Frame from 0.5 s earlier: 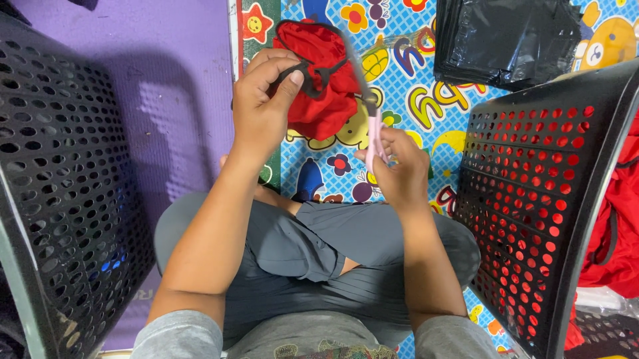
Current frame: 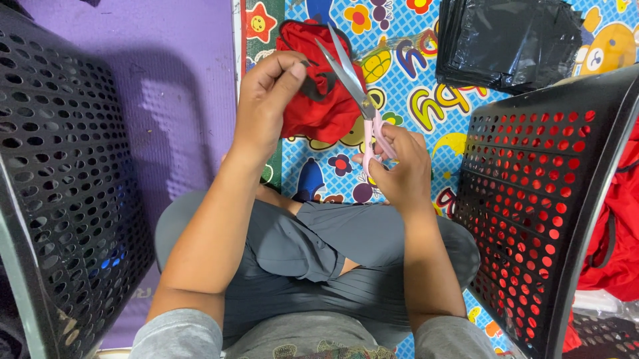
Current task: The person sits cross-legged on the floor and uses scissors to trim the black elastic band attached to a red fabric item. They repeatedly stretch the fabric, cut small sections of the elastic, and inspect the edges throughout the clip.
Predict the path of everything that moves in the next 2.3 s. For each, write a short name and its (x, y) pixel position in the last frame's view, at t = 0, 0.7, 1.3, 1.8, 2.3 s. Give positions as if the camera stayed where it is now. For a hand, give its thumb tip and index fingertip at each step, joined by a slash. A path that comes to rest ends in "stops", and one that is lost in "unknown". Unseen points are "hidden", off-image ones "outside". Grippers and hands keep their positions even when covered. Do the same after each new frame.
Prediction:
pink-handled scissors: (367, 110) (366, 112) (364, 115) (384, 104) (410, 99)
left hand: (300, 68)/(307, 76) (295, 77)/(306, 79) (298, 76)/(304, 77) (301, 71)/(304, 71) (288, 73)/(298, 78)
right hand: (370, 157)/(377, 140) (364, 158)/(379, 137) (383, 156)/(384, 145) (386, 147)/(389, 146) (397, 129)/(416, 131)

